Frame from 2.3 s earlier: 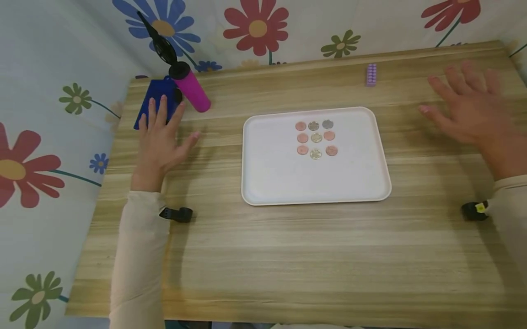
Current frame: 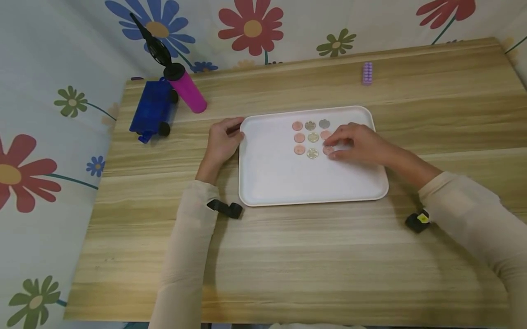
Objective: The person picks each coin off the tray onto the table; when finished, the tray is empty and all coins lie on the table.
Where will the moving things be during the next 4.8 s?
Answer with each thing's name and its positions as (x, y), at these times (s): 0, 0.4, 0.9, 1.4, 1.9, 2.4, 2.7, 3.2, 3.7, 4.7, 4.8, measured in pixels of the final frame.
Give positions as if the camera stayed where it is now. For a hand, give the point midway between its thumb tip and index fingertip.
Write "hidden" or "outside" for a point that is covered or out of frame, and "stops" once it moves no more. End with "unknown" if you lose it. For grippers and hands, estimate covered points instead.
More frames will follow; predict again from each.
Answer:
copper coin: (328, 150) (328, 150) (328, 151) (330, 149) (333, 148) (333, 149) (334, 147) (339, 138) (355, 124) (391, 111) (390, 111)
right hand: (322, 152) (321, 152) (321, 152) (321, 152) (323, 154) (323, 154) (325, 151) (331, 141) (347, 125) (380, 111) (380, 111)

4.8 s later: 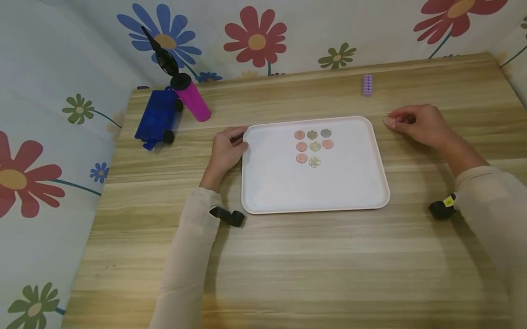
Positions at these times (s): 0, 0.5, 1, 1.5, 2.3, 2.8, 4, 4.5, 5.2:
right hand: (380, 120) (379, 121) (377, 120) (381, 120) (351, 124) (333, 131) (322, 145) stops

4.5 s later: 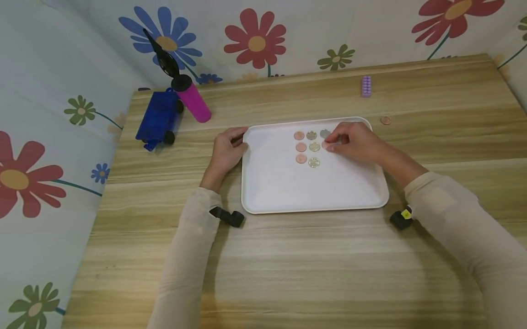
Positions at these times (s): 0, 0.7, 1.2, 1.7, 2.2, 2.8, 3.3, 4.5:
copper coin: (326, 144) (328, 143) (330, 143) (331, 142) (332, 143) (335, 138) (344, 131) (371, 122)
right hand: (320, 146) (321, 145) (320, 147) (321, 147) (321, 146) (327, 140) (336, 134) (361, 123)

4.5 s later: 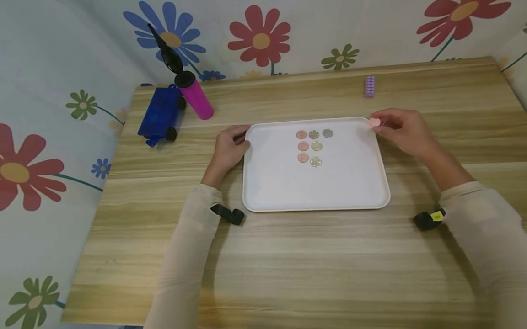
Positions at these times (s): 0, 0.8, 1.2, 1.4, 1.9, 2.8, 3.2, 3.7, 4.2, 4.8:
copper coin: (374, 122) (406, 117) (410, 119) (412, 119) (408, 120) (404, 119) stops
right hand: (365, 124) (395, 116) (400, 118) (401, 118) (397, 118) (393, 119) (392, 119) (393, 119) (395, 119) (377, 118)

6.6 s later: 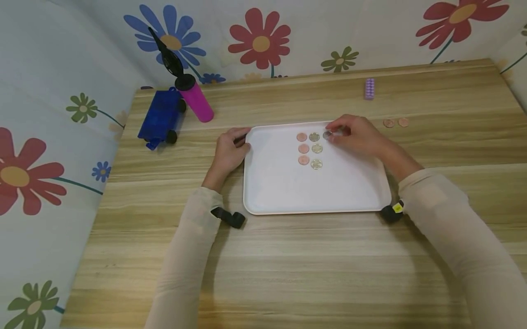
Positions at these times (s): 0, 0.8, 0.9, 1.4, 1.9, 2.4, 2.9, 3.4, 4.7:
silver coin: (328, 135) (329, 137) (329, 137) (330, 137) (331, 138) (333, 137) (333, 135) (339, 128) (381, 114)
right hand: (323, 135) (324, 137) (324, 137) (324, 138) (323, 142) (323, 140) (326, 138) (333, 129) (371, 118)

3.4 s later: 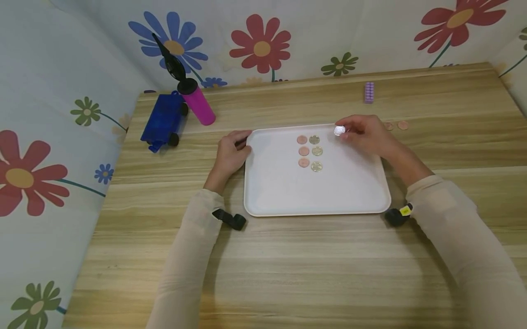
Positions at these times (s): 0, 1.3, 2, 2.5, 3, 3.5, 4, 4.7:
silver coin: (339, 131) (381, 117) (409, 114) (420, 115) (424, 120) (422, 123) (418, 124) (417, 124)
right hand: (332, 132) (371, 120) (398, 115) (409, 115) (414, 119) (413, 122) (409, 124) (408, 124)

